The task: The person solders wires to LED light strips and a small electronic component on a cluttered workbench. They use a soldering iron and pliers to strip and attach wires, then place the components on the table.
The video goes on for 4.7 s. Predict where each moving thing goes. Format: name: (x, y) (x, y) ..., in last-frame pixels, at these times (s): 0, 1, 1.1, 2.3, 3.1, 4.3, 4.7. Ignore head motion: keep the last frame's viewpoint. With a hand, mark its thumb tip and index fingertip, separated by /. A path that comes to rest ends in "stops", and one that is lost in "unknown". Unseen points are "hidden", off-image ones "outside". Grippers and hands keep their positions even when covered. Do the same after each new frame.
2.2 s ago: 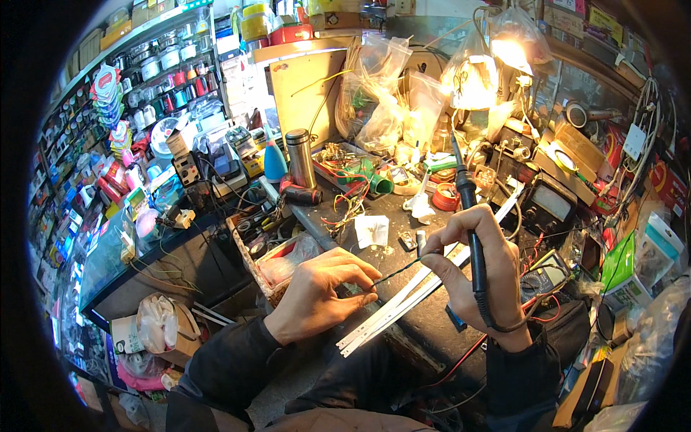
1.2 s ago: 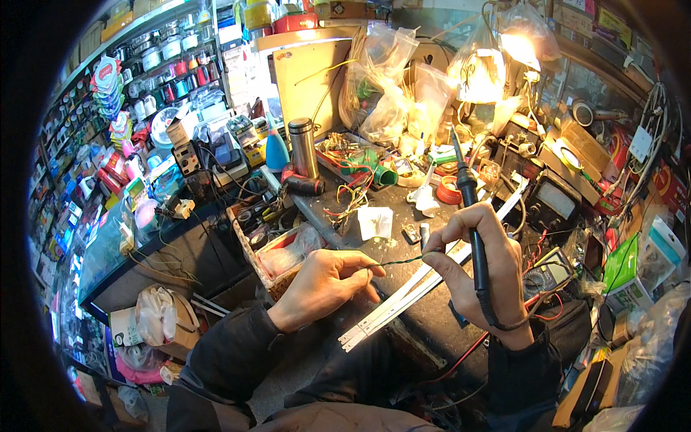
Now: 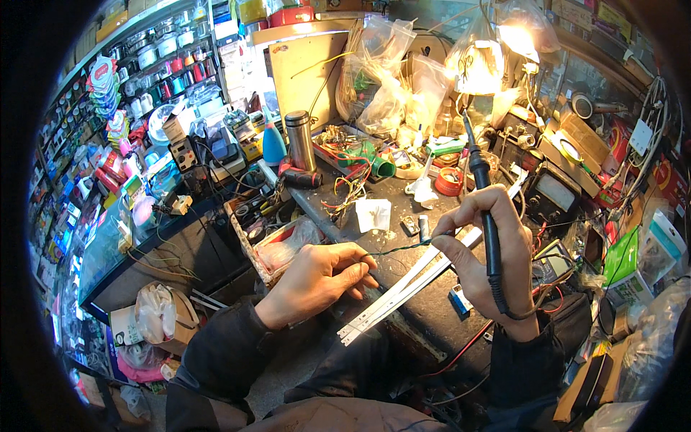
black soldering iron: (485, 197) (495, 195) (495, 195) (499, 194) (494, 197) (499, 194) (501, 195)
left hand: (366, 270)/(371, 270) (369, 290)/(365, 285) (369, 290)/(365, 283) (362, 280)/(366, 277) (362, 282)/(364, 276) (352, 271)/(347, 268) (355, 268)/(352, 262)
right hand: (439, 242)/(463, 219) (446, 238)/(474, 217) (447, 238)/(474, 217) (446, 232)/(472, 209) (443, 237)/(467, 214) (447, 235)/(473, 210) (447, 233)/(475, 209)

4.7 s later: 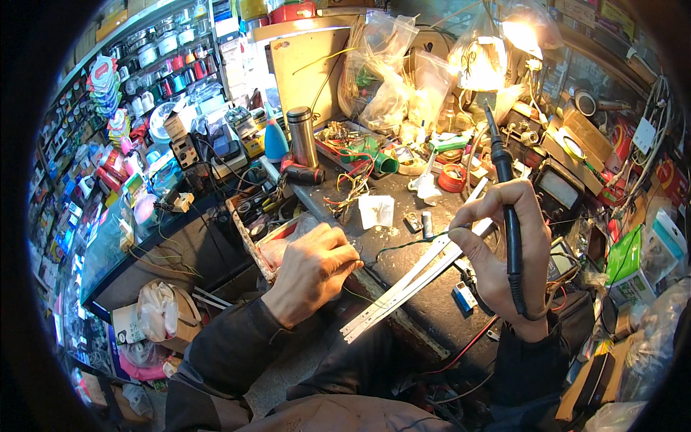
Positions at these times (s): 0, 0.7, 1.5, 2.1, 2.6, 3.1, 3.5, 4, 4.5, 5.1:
black soldering iron: (506, 191) (517, 185) (520, 184) (518, 184) (523, 184) (540, 181) (541, 181) (545, 181) (547, 180) (553, 176)
thin green twisted wire: (399, 246) (406, 238) (406, 240) (408, 237) (405, 239) (417, 227) (419, 235) (420, 227) (419, 228) (425, 225)
left hand: (358, 265)/(355, 259) (351, 257)/(364, 265) (359, 267)/(359, 261) (363, 251)/(367, 253) (355, 259)/(355, 252) (357, 256)/(361, 257) (361, 263)/(357, 255) (362, 254)/(363, 255) (357, 254)/(362, 256) (359, 261)/(359, 253)
right hand: (452, 230)/(481, 206) (464, 223)/(491, 200) (468, 222)/(496, 199) (465, 227)/(495, 204) (466, 225)/(499, 201) (488, 210)/(520, 191) (487, 212)/(521, 191) (492, 207)/(524, 191) (491, 205)/(525, 190) (501, 202)/(533, 186)

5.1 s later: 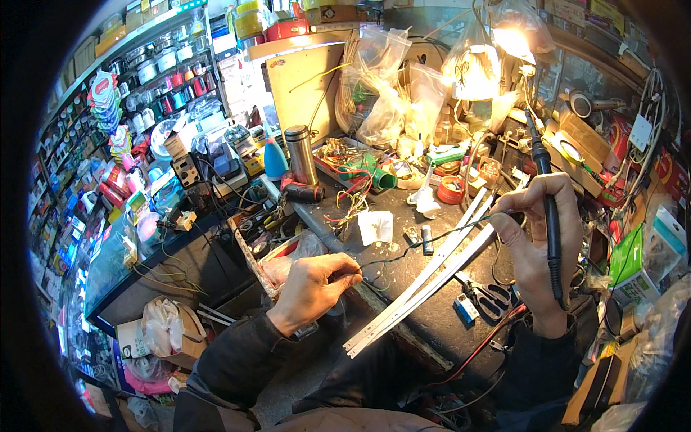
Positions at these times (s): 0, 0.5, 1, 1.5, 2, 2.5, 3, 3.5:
black soldering iron: (546, 187) (553, 187) (561, 186) (561, 185) (559, 186) (557, 186) stops
left hand: (359, 277)/(359, 270) (359, 272)/(366, 279) (357, 277)/(367, 279) (365, 296)/(367, 293) (360, 292)/(356, 291) (360, 278)/(360, 275) (361, 284)/(366, 278) (361, 288)/(356, 283)
right hand: (495, 216)/(526, 199) (501, 214)/(531, 197) (506, 210)/(539, 192) (506, 211)/(539, 194) (504, 213)/(537, 194) stops

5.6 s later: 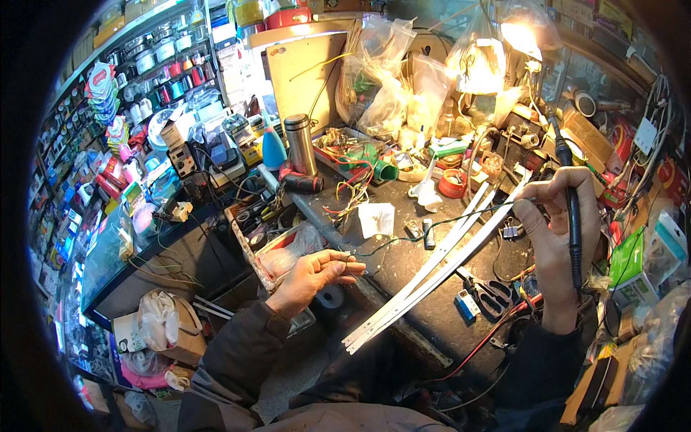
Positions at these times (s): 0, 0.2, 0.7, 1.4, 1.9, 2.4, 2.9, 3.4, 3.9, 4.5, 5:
thin green twisted wire: (432, 225) (431, 227) (434, 233) (422, 222) (434, 239) (424, 236) (425, 230) (424, 234) (432, 229) (431, 241) (429, 229)
left hand: (344, 264)/(353, 261) (343, 270)/(348, 267) (346, 275)/(342, 283) (342, 244)/(351, 248) (345, 280)/(346, 279) (339, 265)/(340, 261) (343, 259)/(348, 264) (343, 265)/(338, 263) (334, 261)/(344, 265) (340, 276)/(339, 275) (344, 264)/(348, 266)

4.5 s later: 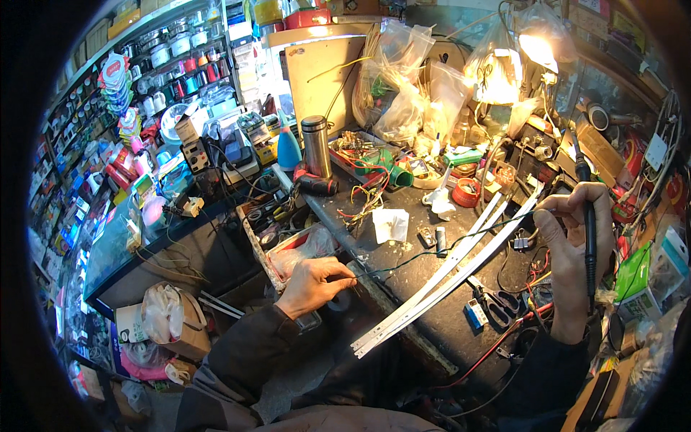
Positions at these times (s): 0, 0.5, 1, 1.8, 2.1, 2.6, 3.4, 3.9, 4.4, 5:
black soldering iron: (587, 195) (586, 196) (583, 197) (593, 197) (593, 197) (593, 198) (554, 208) (487, 255) (416, 316) (411, 334)
thin green twisted wire: (446, 249) (444, 238) (440, 235) (449, 244) (450, 243) (449, 245) (418, 257) (371, 320) (363, 359) (374, 363)
left hand: (352, 280)/(350, 278) (357, 268)/(361, 270) (340, 257)/(350, 263) (347, 277)/(351, 277) (348, 276)/(348, 272) (352, 274)/(353, 269) (349, 296)/(353, 291) (317, 366)/(331, 350) (315, 371)/(322, 363) (372, 371)/(373, 357)
right hand: (539, 213)/(570, 201) (537, 213)/(566, 203) (535, 214)/(565, 202) (544, 212)/(575, 202) (543, 213)/(575, 202) (543, 215)/(575, 203) (500, 244)/(535, 219) (445, 303)/(468, 275) (389, 354)/(402, 342) (385, 362)/(396, 351)

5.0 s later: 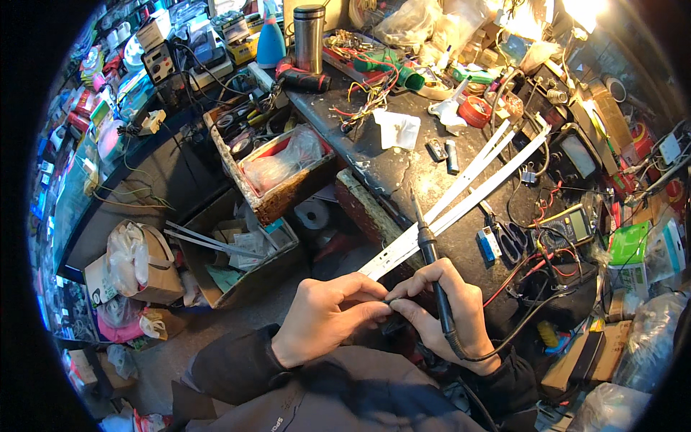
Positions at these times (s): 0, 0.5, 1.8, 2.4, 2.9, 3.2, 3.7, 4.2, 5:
black soldering iron: (433, 265) (430, 268) (429, 291) (475, 280) (518, 248) (503, 215) (490, 204) (486, 206) (456, 213)
thin green twisted wire: (387, 302) (385, 308) (390, 327) (346, 285) hidden hidden hidden hidden hidden
white LED strip: (445, 201) (445, 201) (445, 201) (445, 201) (445, 201) (445, 201) (458, 186) (453, 185) (450, 170)
white LED strip: (464, 206) (464, 206) (464, 206) (464, 206) (464, 206) (464, 206) (470, 206) (470, 209) (483, 198)
white LED strip: (449, 200) (449, 200) (449, 200) (449, 200) (449, 200) (449, 200) (466, 185) (460, 185) (455, 172)
left hand: (384, 312)/(383, 293) (379, 314)/(381, 312) (381, 335)/(381, 331) (339, 293)/(339, 288) (363, 275)/(366, 273) (373, 279)/(375, 280) (377, 268)/(380, 262) (376, 259)/(379, 250) (359, 224)/(359, 219)
right hand: (398, 300)/(417, 287) (394, 306)/(414, 291) (388, 332)/(414, 312) (435, 313)/(459, 293) (495, 267)/(494, 256) (483, 234)/(485, 220) (476, 220)/(478, 203) (470, 225)/(473, 213) (452, 241)/(443, 225)

